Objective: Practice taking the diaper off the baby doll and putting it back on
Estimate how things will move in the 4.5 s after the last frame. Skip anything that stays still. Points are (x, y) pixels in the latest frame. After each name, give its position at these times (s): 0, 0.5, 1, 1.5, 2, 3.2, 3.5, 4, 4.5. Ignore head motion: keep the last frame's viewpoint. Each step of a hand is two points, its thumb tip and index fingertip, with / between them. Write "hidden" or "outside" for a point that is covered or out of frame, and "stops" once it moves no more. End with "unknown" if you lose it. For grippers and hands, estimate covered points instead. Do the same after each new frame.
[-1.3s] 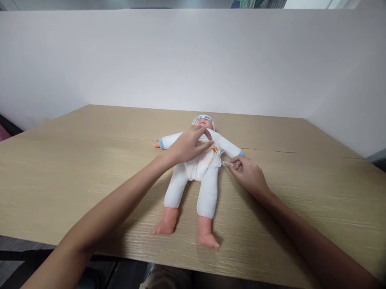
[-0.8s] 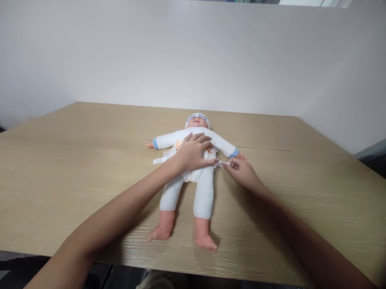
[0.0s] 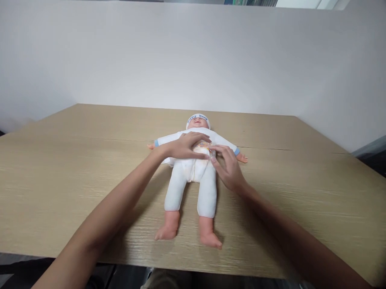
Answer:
left hand: (209, 158)/(212, 144) (190, 145)/(196, 139) (169, 162)/(162, 161) (184, 140)/(177, 149) (184, 143)/(181, 144) (196, 177)/(184, 176) (194, 176)/(182, 180) (191, 176)/(186, 179) (190, 176)/(182, 172)
right hand: (211, 157)/(208, 149) (212, 161)/(205, 145) (179, 151)/(180, 151) (179, 152)/(178, 137) (187, 143)/(183, 136) (201, 179)/(208, 183) (201, 183)/(202, 183) (199, 187)/(198, 181) (202, 178)/(209, 170)

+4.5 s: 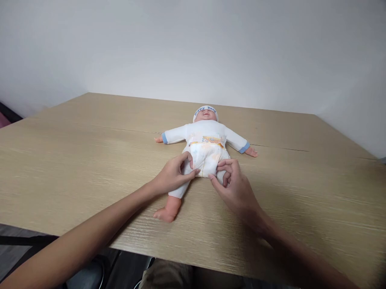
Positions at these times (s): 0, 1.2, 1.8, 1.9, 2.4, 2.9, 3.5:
left hand: (199, 171)/(191, 167) (198, 165)/(195, 165) (196, 159)/(194, 163) stops
right hand: (211, 174)/(219, 167) (214, 171)/(215, 174) (214, 171)/(214, 173) (214, 170)/(215, 173) (214, 169)/(216, 174) (216, 168)/(219, 174) (228, 161)/(225, 171)

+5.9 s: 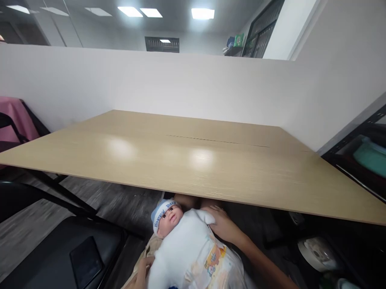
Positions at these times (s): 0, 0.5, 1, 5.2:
baby doll in white outfit: (200, 262) (201, 262) (204, 257) (188, 262)
left hand: (178, 217)/(180, 213) (183, 220)/(189, 202) (214, 258)/(218, 241) (230, 261)/(221, 257)
right hand: (209, 222)/(198, 212) (213, 229)/(212, 233) (216, 235)/(217, 245) unknown

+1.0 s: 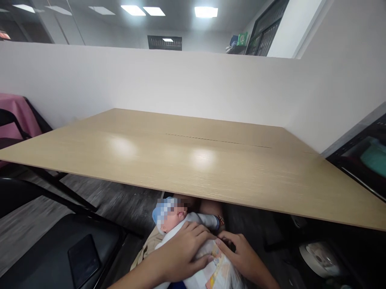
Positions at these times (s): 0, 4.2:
baby doll in white outfit: (202, 261) (185, 264)
left hand: (212, 262)/(217, 245) (229, 265)/(220, 261)

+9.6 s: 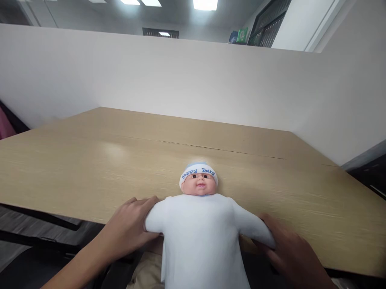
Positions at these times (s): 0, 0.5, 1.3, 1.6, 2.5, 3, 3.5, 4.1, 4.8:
baby doll in white outfit: (204, 271) (212, 209) (208, 161) (208, 157) (208, 154) stops
left hand: (155, 223)/(160, 211) (170, 181)/(167, 176) (181, 149)/(176, 145) (180, 146)/(176, 141) (180, 145)/(178, 138) (176, 144)/(174, 140) (168, 141)/(168, 145) stops
right hand: (256, 235)/(254, 230) (246, 191)/(246, 193) (230, 155)/(233, 156) (229, 152)/(233, 152) unknown

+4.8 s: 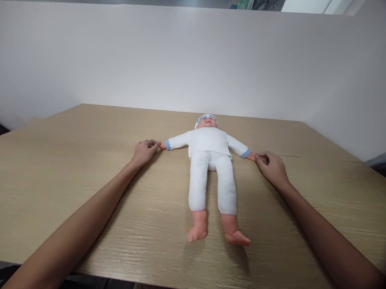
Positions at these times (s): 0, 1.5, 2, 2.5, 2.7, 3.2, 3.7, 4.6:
left hand: (160, 142)/(160, 147) outside outside unknown

